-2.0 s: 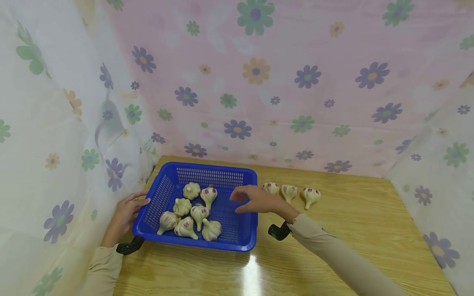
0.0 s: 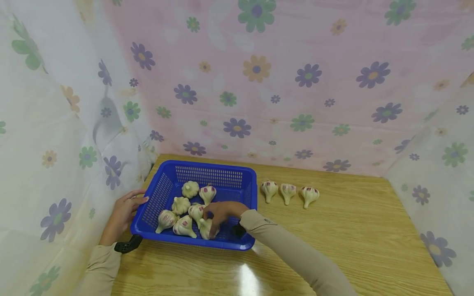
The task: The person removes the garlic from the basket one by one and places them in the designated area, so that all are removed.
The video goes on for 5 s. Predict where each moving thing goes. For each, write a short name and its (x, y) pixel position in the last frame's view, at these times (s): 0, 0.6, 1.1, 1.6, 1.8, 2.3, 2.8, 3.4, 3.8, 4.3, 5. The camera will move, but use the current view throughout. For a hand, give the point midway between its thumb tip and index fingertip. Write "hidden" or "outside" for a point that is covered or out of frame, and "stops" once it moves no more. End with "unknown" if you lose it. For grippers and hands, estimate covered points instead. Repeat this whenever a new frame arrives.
white garlic bulb with purple marks: (207, 229) (209, 228) (213, 223) (219, 215) (223, 213) (234, 204) (250, 198) (271, 195) (282, 195) (298, 194) (316, 189)
right hand: (211, 230) (211, 231) (214, 225) (220, 219) (224, 217) (233, 208) (249, 202) (270, 199) (280, 198) (297, 196) (317, 191)

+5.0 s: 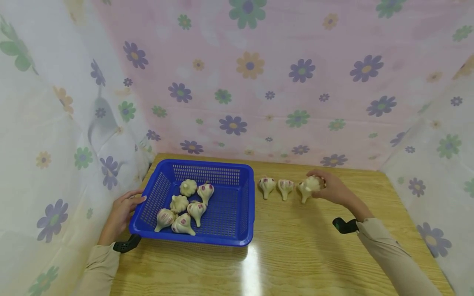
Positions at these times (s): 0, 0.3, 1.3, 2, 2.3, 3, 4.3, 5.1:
white garlic bulb with purple marks: (313, 184) (320, 185) (321, 193) (323, 194) (324, 193) stops
right hand: (314, 185) (321, 187) (327, 195) (331, 192) (329, 193) (331, 194) (327, 186) (291, 182)

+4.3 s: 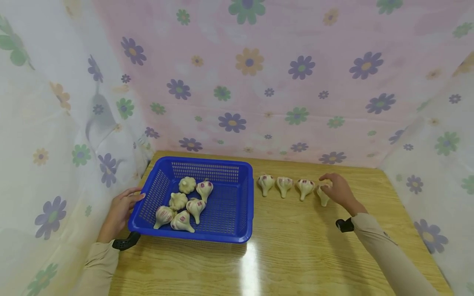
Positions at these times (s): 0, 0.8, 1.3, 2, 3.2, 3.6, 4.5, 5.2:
white garlic bulb with purple marks: (204, 189) (204, 189) (204, 189) (204, 189) (204, 189) (203, 191) (209, 197) (212, 196)
right hand: (325, 183) (290, 179) (263, 181) (231, 184) (208, 184) (208, 191) (213, 196) (215, 195)

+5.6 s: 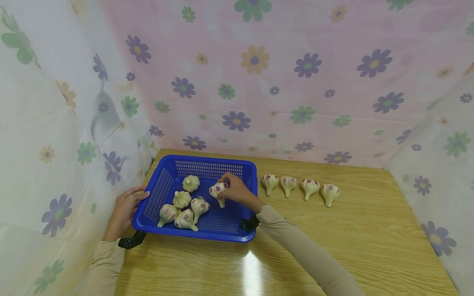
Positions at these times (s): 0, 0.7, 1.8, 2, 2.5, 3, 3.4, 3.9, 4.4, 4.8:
white garlic bulb with purple marks: (218, 192) (229, 185) (257, 189) (267, 190) (286, 190) (301, 189) (315, 189) (332, 187) (344, 188) (347, 190)
right hand: (223, 191) (233, 184) (263, 189) (272, 189) (292, 190) (307, 188) (322, 187) (339, 185) (352, 186) (354, 188)

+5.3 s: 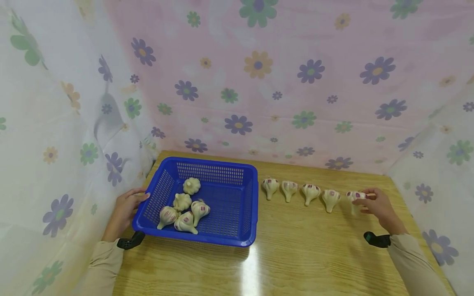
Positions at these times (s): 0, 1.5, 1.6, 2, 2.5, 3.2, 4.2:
right hand: (362, 196) (361, 197) (362, 197) (362, 191) (337, 177) (283, 172) (234, 171)

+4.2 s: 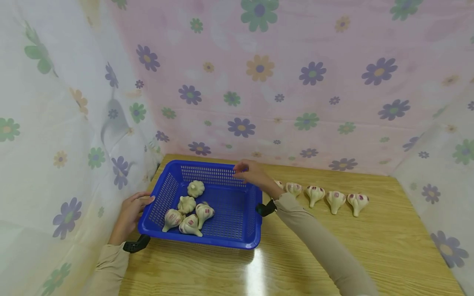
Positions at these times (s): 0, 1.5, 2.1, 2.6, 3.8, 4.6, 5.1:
white garlic bulb with purple marks: (196, 188) (192, 189) (194, 190) (197, 190) (209, 187) (219, 189) (232, 189)
right hand: (238, 173) (197, 188) (195, 191) (199, 190) (210, 185) (221, 188) (235, 186)

